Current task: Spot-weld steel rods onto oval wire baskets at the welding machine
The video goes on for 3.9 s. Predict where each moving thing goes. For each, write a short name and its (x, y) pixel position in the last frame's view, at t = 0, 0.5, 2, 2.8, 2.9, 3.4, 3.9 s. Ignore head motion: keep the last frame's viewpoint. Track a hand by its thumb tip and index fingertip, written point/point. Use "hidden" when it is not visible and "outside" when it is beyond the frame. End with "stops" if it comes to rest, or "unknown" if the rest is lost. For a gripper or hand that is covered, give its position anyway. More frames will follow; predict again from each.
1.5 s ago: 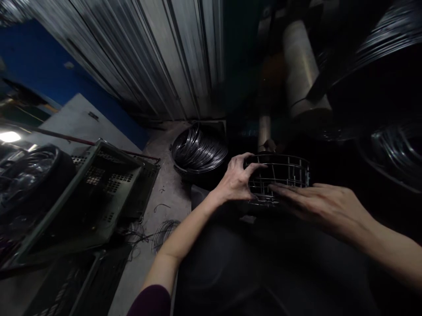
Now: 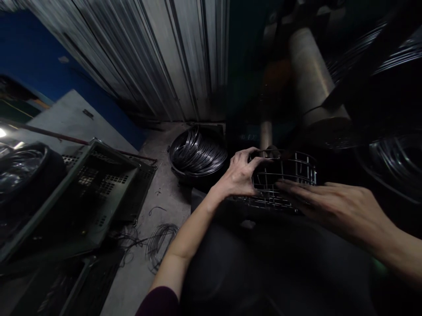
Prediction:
oval wire basket: (277, 181) (274, 177) (269, 165) (255, 183) (262, 186) (271, 180) (270, 183)
left hand: (268, 195)/(270, 162) (267, 185)/(268, 152) (246, 178)/(230, 142) (254, 202)/(257, 170) (264, 206)/(266, 174) (267, 197)/(272, 165) (269, 193)/(269, 158)
right hand: (298, 192)/(282, 184) (294, 176)/(279, 168) (343, 267)/(330, 268) (266, 195)/(269, 191) (275, 202)/(268, 190) (292, 197)/(278, 185) (293, 191)/(279, 182)

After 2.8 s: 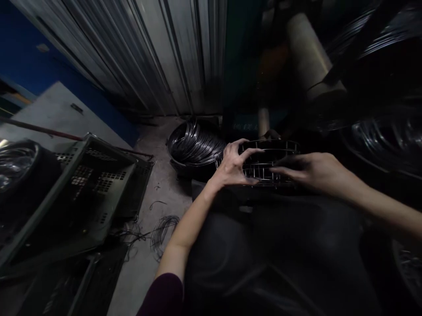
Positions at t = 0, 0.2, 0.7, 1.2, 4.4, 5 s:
oval wire basket: (258, 163) (265, 166) (273, 158) (272, 162) (274, 156) (282, 165)
left hand: (258, 181)/(260, 151) (267, 183)/(268, 154) (269, 175)/(273, 146) (271, 172)/(270, 140) (253, 178)/(244, 140) (261, 183)/(269, 153)
right hand: (270, 172)/(271, 170) (278, 178)/(270, 169) (294, 169)/(280, 162) (294, 165)/(280, 160) (345, 218)/(341, 219) (283, 178)/(277, 170)

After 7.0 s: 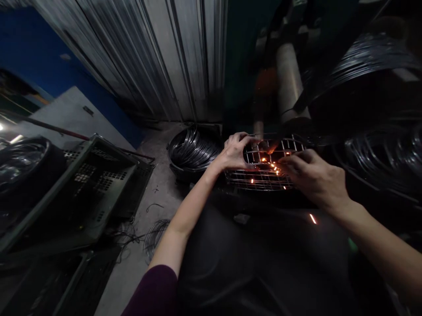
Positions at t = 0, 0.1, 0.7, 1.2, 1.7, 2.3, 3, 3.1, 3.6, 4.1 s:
oval wire basket: (266, 163) (265, 162) (267, 156) (261, 156) (264, 173) (266, 169) (267, 167) (268, 168) (266, 151) (265, 159)
left hand: (254, 169)/(257, 142) (252, 166)/(255, 140) (240, 166)/(227, 128) (234, 170)/(219, 137) (251, 189)/(253, 160) (258, 182)/(260, 154) (256, 168)/(257, 142) (257, 166)/(256, 143) (259, 155)/(255, 122) (216, 189)/(214, 180)
right hand: (279, 161)/(279, 159) (280, 158)/(283, 158) (325, 201)/(317, 214) (314, 218)/(311, 210) (262, 182)/(259, 173) (282, 179)/(266, 172) (283, 164)/(282, 162) (282, 164)/(281, 161) (286, 147)/(288, 145) outside

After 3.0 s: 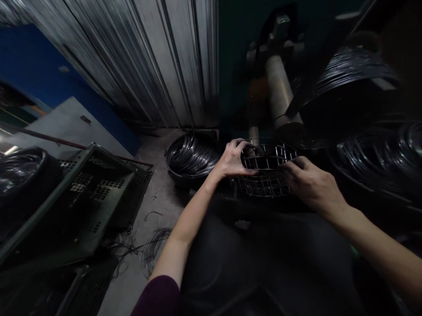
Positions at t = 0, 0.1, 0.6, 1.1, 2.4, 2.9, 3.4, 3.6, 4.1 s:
oval wire basket: (265, 171) (267, 172) (263, 156) (262, 162) stops
left hand: (255, 172)/(254, 147) (255, 171)/(253, 148) (256, 160)/(251, 128) (215, 194)/(213, 185) (210, 192)/(210, 183) stops
right hand: (281, 169)/(279, 167) (279, 168)/(278, 165) (282, 152)/(285, 149) outside outside outside outside outside outside

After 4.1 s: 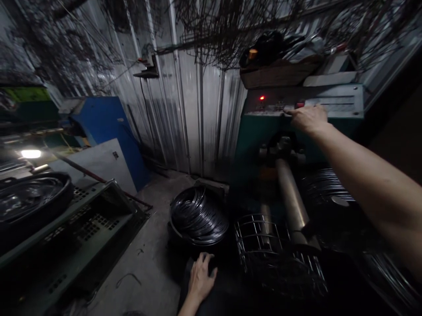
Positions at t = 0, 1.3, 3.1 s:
left hand: (213, 271)/(214, 258) (209, 268)/(203, 256) (253, 259)/(236, 211)

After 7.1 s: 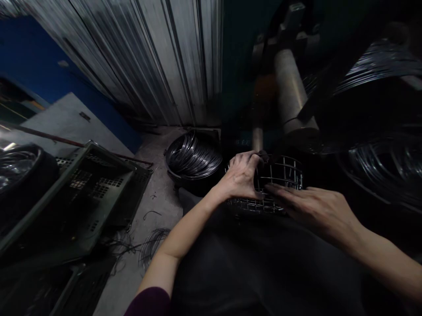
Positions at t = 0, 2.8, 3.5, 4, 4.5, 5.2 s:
oval wire basket: (266, 184) (243, 192) (266, 220) (265, 210) (262, 188) (264, 179)
left hand: (262, 196)/(263, 164) (240, 212)/(247, 171) (246, 200)/(245, 162) (269, 232)/(275, 193) (261, 210)/(261, 177) (260, 197)/(260, 164)
right hand: (289, 191)/(271, 187) (255, 209)/(259, 203) (319, 254)/(315, 251) (277, 232)/(279, 213) (284, 205)/(266, 193) (285, 190)/(270, 184)

